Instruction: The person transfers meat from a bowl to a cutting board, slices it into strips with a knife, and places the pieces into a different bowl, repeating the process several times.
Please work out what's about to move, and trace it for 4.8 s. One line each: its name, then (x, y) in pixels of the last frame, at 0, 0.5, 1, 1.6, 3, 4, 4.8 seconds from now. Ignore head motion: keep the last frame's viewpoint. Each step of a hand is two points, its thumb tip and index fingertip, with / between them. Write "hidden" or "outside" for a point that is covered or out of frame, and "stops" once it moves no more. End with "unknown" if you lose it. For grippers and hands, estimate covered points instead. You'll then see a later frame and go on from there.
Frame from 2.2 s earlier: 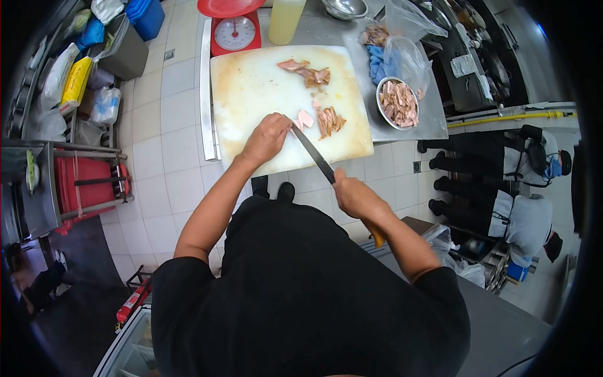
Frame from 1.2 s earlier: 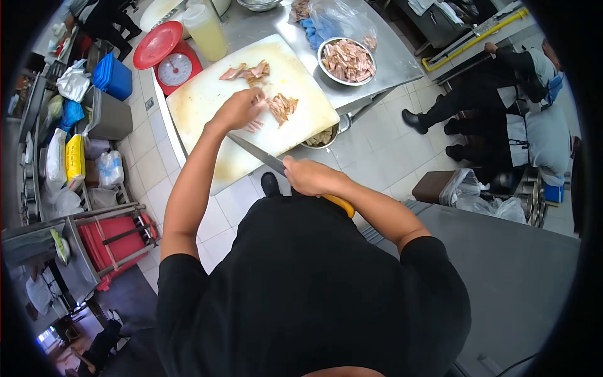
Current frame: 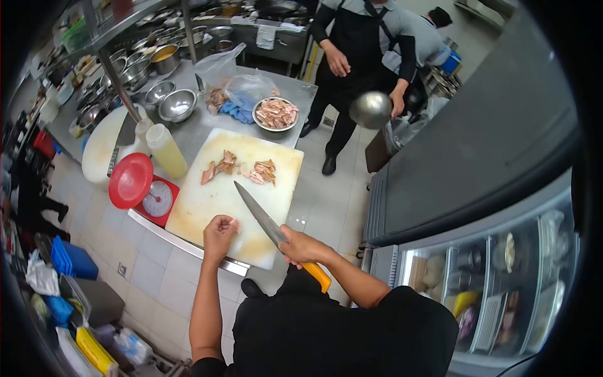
long knife with yellow handle: (277, 236) (281, 250) (274, 259) (263, 258) (275, 256) (289, 224) (296, 193)
pale pink meat piece: (231, 227) (244, 225) (243, 224) (244, 224) (242, 223) (250, 202) hidden
broad pink-brown meat slice: (208, 173) (208, 173) (208, 173) (208, 173) (208, 173) (213, 170) (257, 203)
left hand: (234, 223)/(232, 223) (239, 226)/(238, 223) (237, 224)/(239, 220) (236, 223)/(238, 218) (234, 223)/(236, 219) (211, 175)/(210, 171) (255, 209)/(249, 201)
right hand: (280, 245)/(281, 240) (280, 258)/(287, 257) (281, 269)/(284, 264) (272, 272)/(273, 265) (280, 263)/(287, 262) (298, 229)/(301, 225) (303, 193)/(304, 189)

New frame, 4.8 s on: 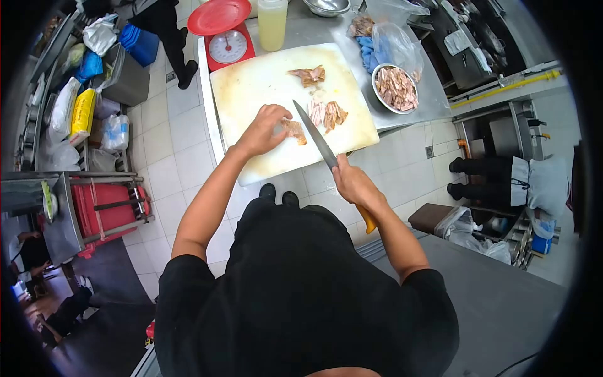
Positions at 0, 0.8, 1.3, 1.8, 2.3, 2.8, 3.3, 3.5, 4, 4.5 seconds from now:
long knife with yellow handle: (332, 161) (321, 169) (322, 168) (326, 168) (321, 172) (317, 180) (306, 181) (329, 167) (343, 166) (350, 160)
tapered pink meat slice: hidden hidden hidden hidden hidden hidden (298, 74) (309, 73) (274, 68) (296, 140)
left hand: (287, 133)/(290, 122) (290, 130)/(293, 125) (287, 132)/(291, 129) (281, 128)/(284, 124) (282, 130)/(284, 127) (280, 132)/(282, 129) (292, 80)/(289, 76) (321, 73)/(302, 78) (269, 64)/(264, 63) (289, 133)/(284, 128)
right hand: (336, 169)/(342, 167) (332, 187)/(332, 182) (332, 182)/(332, 176) (336, 183)/(337, 178) (331, 187)/(333, 181) (325, 193)/(328, 189) (312, 189)/(318, 187) (331, 175)/(337, 176) (351, 173)/(352, 169) (358, 166)/(361, 163)

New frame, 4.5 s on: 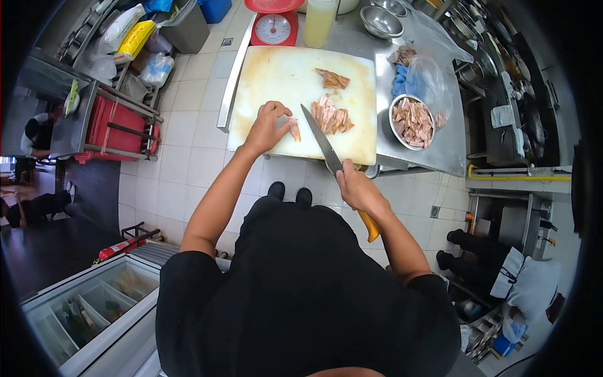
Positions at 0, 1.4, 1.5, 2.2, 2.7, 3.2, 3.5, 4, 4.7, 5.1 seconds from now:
long knife with yellow handle: (335, 167) (316, 166) (318, 169) (315, 167) (316, 169) (312, 167) (312, 155) (298, 163) (327, 166) (325, 161)
small pink-brown meat chunk: hidden hidden hidden hidden (331, 84) (331, 84) (331, 84) (331, 84) (321, 81) (289, 111)
left hand: (290, 120)/(287, 113) (284, 123)/(286, 120) (284, 123)/(286, 120) (284, 118)/(287, 116) (285, 121)/(289, 119) (286, 122)/(288, 120) (285, 124)/(287, 121) (303, 81)/(301, 78) (318, 86)/(322, 77) (284, 111)/(287, 104)
right hand: (341, 174)/(346, 174) (323, 175)/(327, 175) (326, 180)/(328, 177) (323, 178)/(324, 172) (325, 178)/(326, 174) (321, 182)/(322, 177) (313, 161)/(321, 163) (302, 171)/(309, 172) (328, 174)/(334, 174) (326, 171)/(332, 174)

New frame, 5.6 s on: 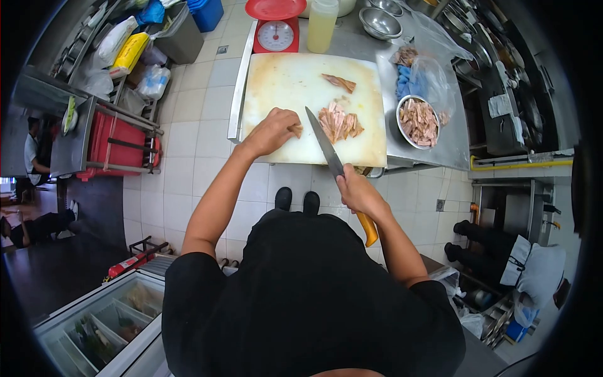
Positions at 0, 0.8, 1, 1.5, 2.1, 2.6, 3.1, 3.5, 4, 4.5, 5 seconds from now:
long knife with yellow handle: (337, 171) (330, 167) (329, 164) (333, 169) (327, 164) (320, 160) (334, 174) (331, 180) (338, 169) (339, 174) (338, 174)
left hand: (290, 132)/(301, 121) (300, 138)/(299, 126) (294, 130)/(295, 124) (296, 128)/(298, 124) (296, 127)/(298, 124) (281, 134)/(282, 130) (290, 136)/(291, 132) (289, 133)/(295, 131) (291, 128)/(292, 123) (303, 127)/(305, 124) (300, 126)/(302, 124)
right hand: (340, 177)/(345, 181) (332, 174)/(339, 174) (332, 172)/(339, 172) (343, 180)/(348, 178) (338, 175)/(340, 173) (325, 169)/(332, 168) (345, 189)/(349, 187) (343, 196)/(343, 189) (346, 181)/(353, 179) stops

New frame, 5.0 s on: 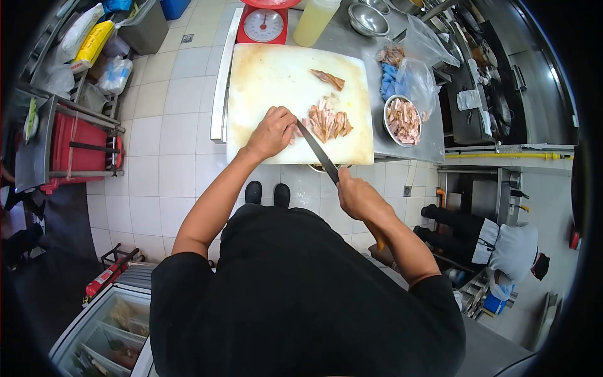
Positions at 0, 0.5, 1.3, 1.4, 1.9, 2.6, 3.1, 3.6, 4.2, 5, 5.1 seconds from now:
long knife with yellow handle: (334, 176) (326, 173) (326, 175) (326, 175) (329, 175) (328, 173) (328, 172) (326, 166) (331, 169) (321, 170) (324, 169)
narrow brown meat slice: (321, 75) (321, 75) (321, 75) (321, 75) (321, 75) (321, 75) (321, 75) (324, 79) (299, 135) stops
left hand: (292, 126)/(295, 123) (260, 99)/(261, 99) (332, 109)/(352, 105) (322, 118)/(337, 116) (300, 134)/(309, 128) (310, 160)/(314, 148) (317, 66)/(323, 65) (323, 85)/(317, 79) (290, 132)/(295, 126) (291, 134)/(294, 132) (290, 135)/(292, 133)
right hand: (347, 186)/(348, 182) (333, 183)/(338, 180) (342, 184)/(344, 183) (329, 180)/(333, 184) (331, 181)/(335, 186) (331, 179)/(335, 185) (333, 179)/(336, 183) (333, 177)/(334, 178) (336, 182)/(338, 183) (331, 183)/(331, 179) (335, 182)/(335, 178)

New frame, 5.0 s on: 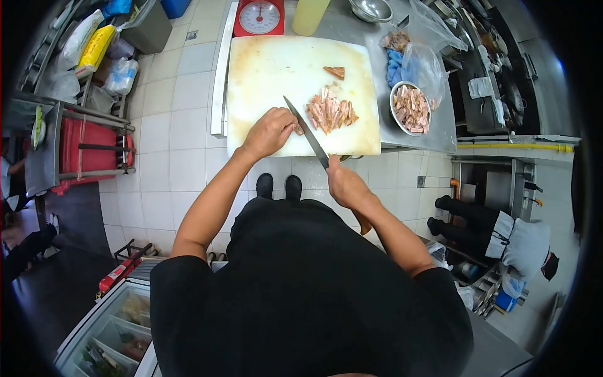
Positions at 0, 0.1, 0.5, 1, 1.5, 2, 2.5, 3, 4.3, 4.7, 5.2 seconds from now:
long knife with yellow handle: (324, 161) (327, 160) (324, 161) (329, 167) (328, 161) (332, 164) (322, 161) (320, 160) (325, 168) (320, 166) (357, 147)
triangular brown meat piece: (335, 72) (335, 72) (335, 72) (336, 76) (324, 66) (289, 133) (291, 133) (290, 134) (285, 131) (282, 130) (288, 128)
left hand: (292, 126)/(294, 123) (290, 127)/(292, 124) (289, 128)/(292, 125) (341, 77)/(348, 71) (327, 63)/(331, 63) (277, 136)/(284, 127) (285, 135)/(287, 130) (282, 135)/(285, 130) (276, 126)/(278, 122) (275, 127)/(277, 124) (284, 133)/(272, 113)
right hand: (335, 175)/(335, 171) (338, 174)/(339, 170) (331, 171)/(335, 168) (340, 178)/(336, 175) (331, 171)/(332, 170) (339, 174)/(343, 169) (335, 174)/(334, 170) (333, 172)/(333, 166) (341, 178)/(339, 173) (331, 177)/(335, 174) (362, 162)/(366, 160)

